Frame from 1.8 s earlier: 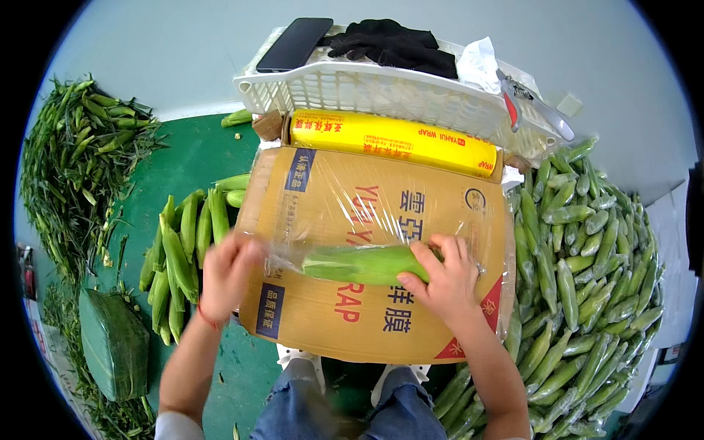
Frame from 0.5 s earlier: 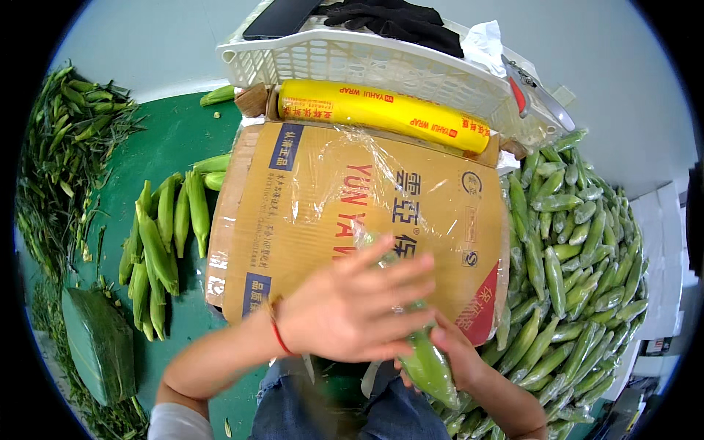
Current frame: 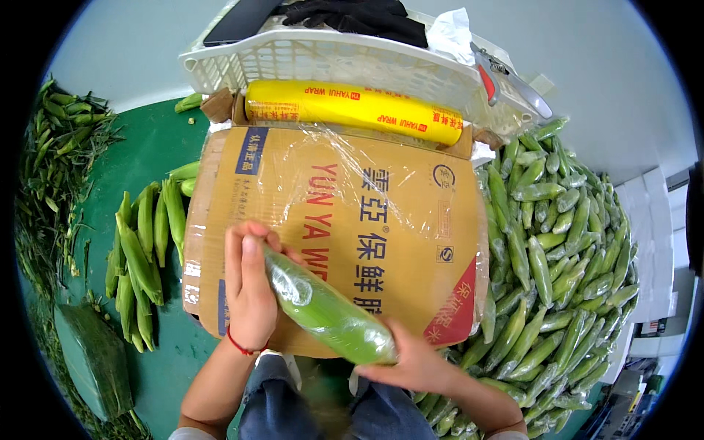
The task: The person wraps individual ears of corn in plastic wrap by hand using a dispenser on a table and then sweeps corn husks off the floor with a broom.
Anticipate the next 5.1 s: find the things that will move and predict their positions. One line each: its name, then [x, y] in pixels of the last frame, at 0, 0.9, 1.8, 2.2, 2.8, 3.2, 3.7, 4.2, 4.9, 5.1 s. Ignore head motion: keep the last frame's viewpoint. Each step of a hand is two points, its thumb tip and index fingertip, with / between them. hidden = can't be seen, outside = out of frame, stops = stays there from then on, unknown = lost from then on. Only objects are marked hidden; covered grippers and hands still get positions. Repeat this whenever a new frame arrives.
ear of corn in green husk: [328, 310] [392, 332] [380, 331] [392, 331] [527, 233] hidden hidden hidden hidden hidden
ear of corn in green husk: [175, 218] [175, 218] [175, 218] [175, 218] [175, 218] [175, 218] [175, 218] [168, 214] [330, 312] [367, 308]
left hand: [251, 236]/[266, 231] [283, 303]/[308, 328] [302, 330]/[309, 320] [332, 360]/[334, 334] [277, 343]/[269, 311] [249, 217]/[253, 184] [190, 343]/[188, 350] [195, 244]/[172, 232] [300, 330]/[316, 288] [325, 315]/[347, 275]
right hand: [357, 373]/[358, 326] [504, 297]/[500, 316] [496, 274]/[498, 295] [455, 301]/[433, 283] [521, 267]/[541, 244] [432, 243]/[437, 223] [459, 338]/[459, 339] [448, 317]/[445, 320] [425, 328]/[428, 326] [451, 341]/[448, 323]

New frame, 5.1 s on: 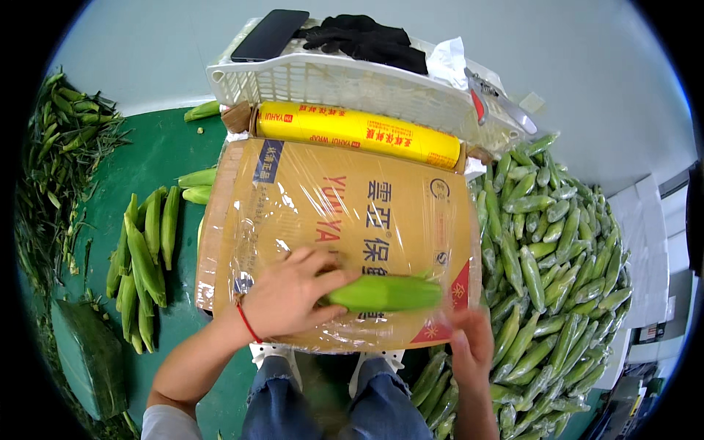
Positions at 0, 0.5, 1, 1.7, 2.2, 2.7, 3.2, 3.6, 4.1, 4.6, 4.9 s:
ear of corn in green husk: [380, 294] [345, 258] [345, 241] [401, 354] [329, 315] [431, 323] [403, 323] [438, 302] [527, 232] hidden hidden
left hand: [336, 311]/[357, 274] [290, 181]/[287, 183] [343, 201]/[336, 157] [341, 359]/[361, 313] [267, 214]/[286, 194] [308, 321]/[315, 337] [366, 376]/[352, 321] [361, 380]/[362, 326] [278, 251]/[278, 217] [230, 332]/[234, 325] [190, 308]/[165, 294]
right hand: [450, 333]/[447, 318] [380, 256]/[392, 240] [348, 276]/[362, 236] [365, 326]/[332, 334] [356, 348]/[318, 351] [516, 293]/[492, 272] [469, 258]/[446, 259] [406, 348]/[423, 297] [449, 273]/[452, 250] [473, 321]/[473, 325] [449, 330]/[449, 327]

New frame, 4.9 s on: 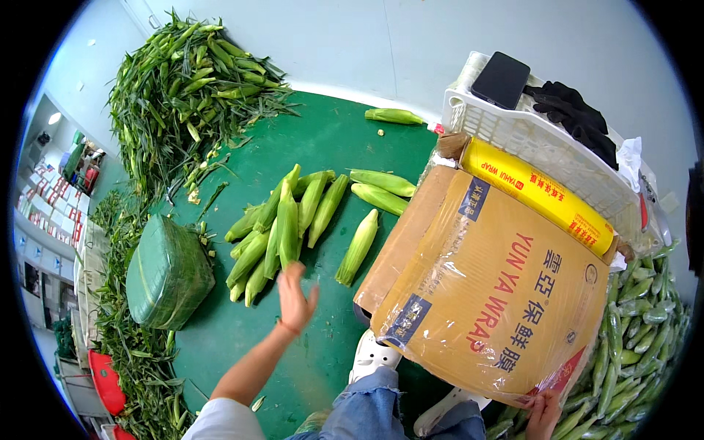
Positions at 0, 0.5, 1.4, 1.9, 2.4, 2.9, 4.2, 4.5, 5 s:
ear of corn in green husk: [288, 225] [305, 226] [504, 312] [504, 349] [514, 294] [506, 379] [604, 375] stops
left hand: [318, 289]/[301, 268] [287, 258]/[291, 248] [407, 278]/[405, 277] [487, 365]/[505, 323] [525, 262]/[529, 222] [520, 335]/[528, 315] [508, 417]/[542, 396] [465, 242]/[474, 224] [417, 279]/[417, 272]
right hand: [537, 399]/[538, 397] [541, 400]/[537, 403] [520, 329]/[543, 309] [507, 358]/[526, 339] [508, 317]/[531, 282] [503, 407]/[497, 369] [564, 404]/[590, 377] [563, 335]/[574, 316] [554, 342]/[561, 331]

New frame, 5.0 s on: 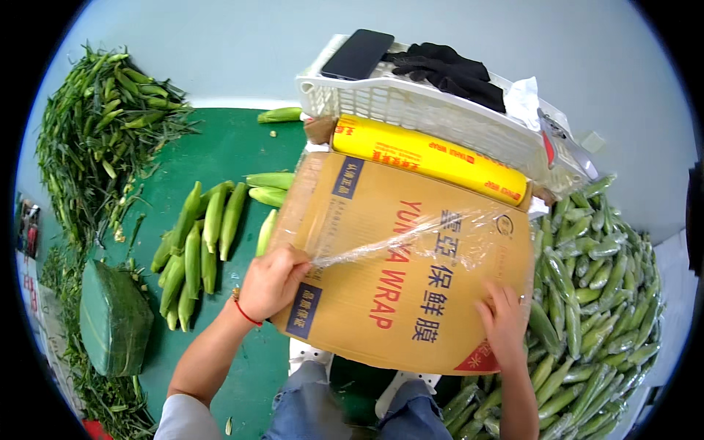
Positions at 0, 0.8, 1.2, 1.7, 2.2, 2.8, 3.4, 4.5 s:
ear of corn in pale green husk: [266, 233] [266, 233] [253, 230] [434, 319] [400, 289] [414, 253] [409, 342] [543, 322]
left hand: [308, 267]/[303, 261] [261, 302]/[252, 291] [258, 252]/[257, 243] [386, 332]/[409, 295] [387, 245]/[389, 240] [419, 218]/[422, 192] [402, 302]/[409, 252] [440, 385]/[472, 351]
right hand: [485, 303]/[489, 291] [483, 366]/[484, 364] [483, 370]/[482, 371] [478, 347]/[484, 333] [437, 292]/[450, 278] [412, 283]/[432, 248] [428, 341]/[380, 391] [511, 347]/[531, 324]

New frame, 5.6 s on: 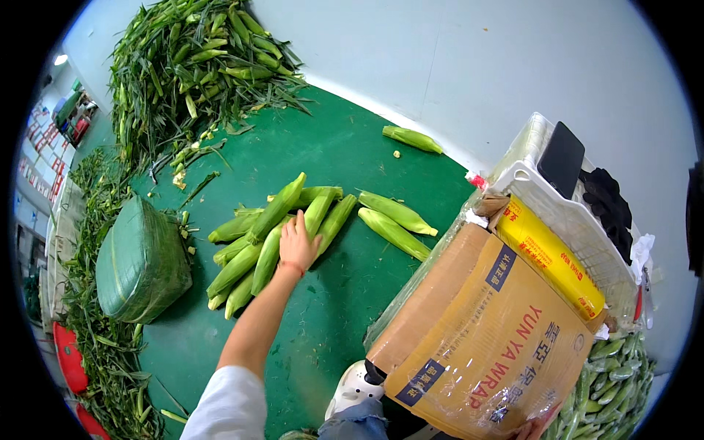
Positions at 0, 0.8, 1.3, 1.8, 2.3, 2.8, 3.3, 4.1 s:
ear of corn in light green husk: [315, 216] [521, 386] [507, 358] [519, 361] outside [492, 411] outside hidden
left hand: [322, 242]/[305, 215] [488, 394]/[516, 370] [550, 290]/[548, 283] [524, 336]/[542, 295] [539, 355]/[546, 329] [493, 345]/[502, 337] outside/[512, 414] [351, 380]/[345, 354]
right hand: [530, 420]/[529, 418] [524, 408]/[539, 396] [525, 364]/[536, 354] [502, 389]/[532, 362] outside/[464, 436] [503, 428]/[476, 416] [574, 435]/[577, 417] [551, 423]/[564, 410]

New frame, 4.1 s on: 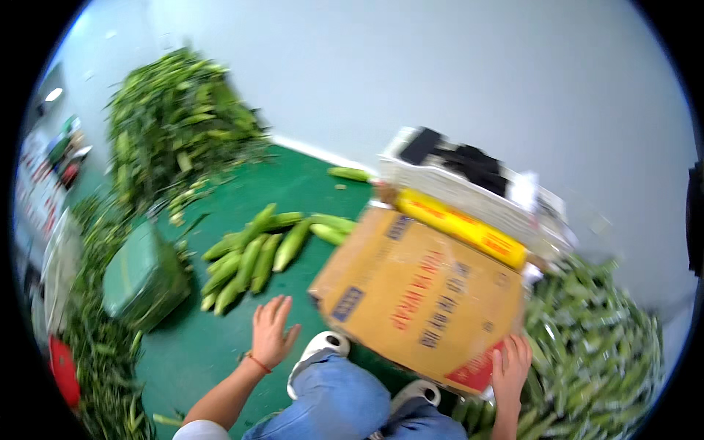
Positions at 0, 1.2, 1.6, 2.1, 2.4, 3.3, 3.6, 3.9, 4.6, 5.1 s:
ear of corn with pale stalk: [336, 223] [315, 229] [311, 232] [311, 232] [311, 232] [311, 232] hidden hidden hidden hidden
ear of corn with cut stalk: [350, 174] [350, 174] [341, 172] [326, 186] [296, 208] [309, 290] [318, 250] [281, 265] hidden hidden
yellow roll of plastic wrap: [461, 228] [461, 228] [461, 228] [461, 228] [461, 228] [449, 221] [448, 191] stops
printed cardboard box work stand: [424, 299] [424, 299] [424, 299] [424, 299] [424, 299] [413, 289] [414, 257] stops
left hand: [296, 328]/[287, 300] [330, 268]/[348, 252] [344, 183]/[353, 172] [324, 211]/[324, 198] [282, 229]/[302, 236] [302, 278]/[307, 271] [312, 233]/[318, 238] [266, 237]/[288, 242] [272, 334]/[276, 348] [259, 322]/[266, 332]
right hand: [497, 357]/[505, 342] [365, 265]/[360, 250] [363, 258]/[355, 249] [367, 259]/[359, 248] [364, 256]/[357, 241] [465, 350]/[489, 340] [464, 302]/[484, 294] [467, 340]/[480, 332] outside [420, 386]/[417, 385]

